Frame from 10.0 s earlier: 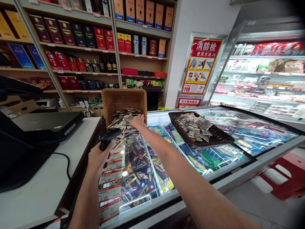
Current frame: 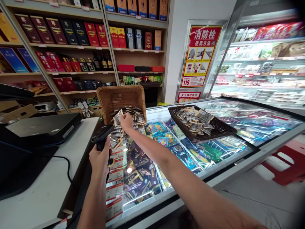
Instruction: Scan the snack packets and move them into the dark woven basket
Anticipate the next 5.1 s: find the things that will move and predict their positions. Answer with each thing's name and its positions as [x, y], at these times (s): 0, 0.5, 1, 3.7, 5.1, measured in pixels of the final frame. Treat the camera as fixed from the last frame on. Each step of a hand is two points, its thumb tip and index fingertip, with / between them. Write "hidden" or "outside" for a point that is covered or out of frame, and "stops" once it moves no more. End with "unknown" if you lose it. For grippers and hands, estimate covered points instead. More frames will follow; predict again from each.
black handheld barcode scanner: hidden [127, 136] [137, 140] hidden [138, 140]
small clear snack packet: [118, 117] [155, 131] [154, 131] hidden hidden
small clear snack packet: hidden hidden hidden [137, 114] [160, 129]
right hand: [123, 116]/[122, 118] [161, 126]/[161, 128] [160, 125]/[160, 126] [140, 117]/[142, 118] [165, 122]/[167, 125]

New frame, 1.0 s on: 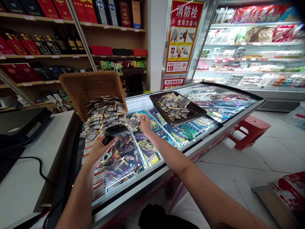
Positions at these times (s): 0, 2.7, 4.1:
small clear snack packet: hidden [114, 106] [139, 118]
right hand: [140, 115]/[140, 115] [117, 108]/[120, 109] [144, 112]/[145, 114]

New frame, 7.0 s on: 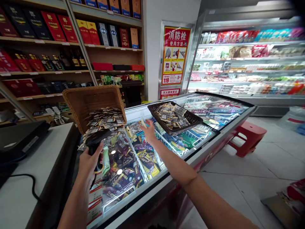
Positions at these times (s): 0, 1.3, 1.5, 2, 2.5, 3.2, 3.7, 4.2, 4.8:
black handheld barcode scanner: [96, 139] [116, 141] [116, 141] [101, 141] [84, 142] [81, 143] [87, 142] [93, 140] [112, 141]
small clear snack packet: hidden [139, 128] [140, 129] [158, 109] [184, 123] stops
small clear snack packet: hidden hidden hidden hidden hidden [110, 123] [125, 138] [130, 129] [137, 127]
left hand: [107, 144]/[102, 148] [121, 152]/[112, 156] [122, 150]/[114, 155] unknown

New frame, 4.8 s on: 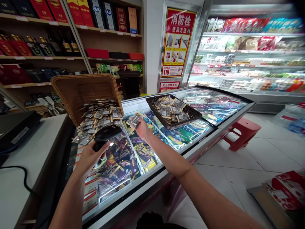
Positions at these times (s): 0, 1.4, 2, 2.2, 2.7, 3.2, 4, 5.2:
black handheld barcode scanner: [106, 135] [90, 133] [72, 136] [73, 136] [87, 134] [111, 137] [111, 136] [65, 138]
small clear snack packet: [134, 120] [170, 106] hidden hidden hidden hidden hidden hidden
small clear snack packet: hidden hidden [115, 114] [118, 116] [132, 116] [135, 126] [137, 125] hidden
left hand: [113, 144]/[105, 150] [102, 138]/[95, 144] [84, 138]/[81, 146] [86, 138]/[83, 146] [99, 137]/[94, 144] [117, 148]/[109, 152] [117, 148]/[108, 154] [81, 135]/[75, 143]
right hand: [138, 115]/[136, 117] [167, 108]/[177, 102] [119, 121]/[115, 116] [121, 118]/[116, 115] [131, 117]/[134, 114] [141, 116]/[142, 113] [143, 116]/[143, 113] [148, 110]/[148, 105]

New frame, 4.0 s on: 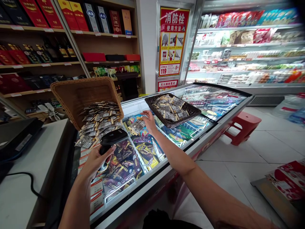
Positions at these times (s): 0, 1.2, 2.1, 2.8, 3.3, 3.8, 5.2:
black handheld barcode scanner: [112, 138] [67, 142] [93, 137] [109, 136] [112, 137] [112, 137] hidden
small clear snack packet: hidden hidden [125, 120] [135, 120] [136, 121] [136, 121] [173, 102]
left hand: [119, 149]/[110, 156] [83, 138]/[78, 147] [102, 140]/[98, 148] [117, 145]/[109, 149] [118, 147]/[110, 153] [119, 146]/[110, 152] unknown
right hand: [142, 117]/[142, 114] [147, 110]/[147, 105] [131, 114]/[133, 118] [142, 113]/[143, 117] [143, 113]/[144, 117] [143, 114]/[143, 117] [173, 100]/[176, 100]

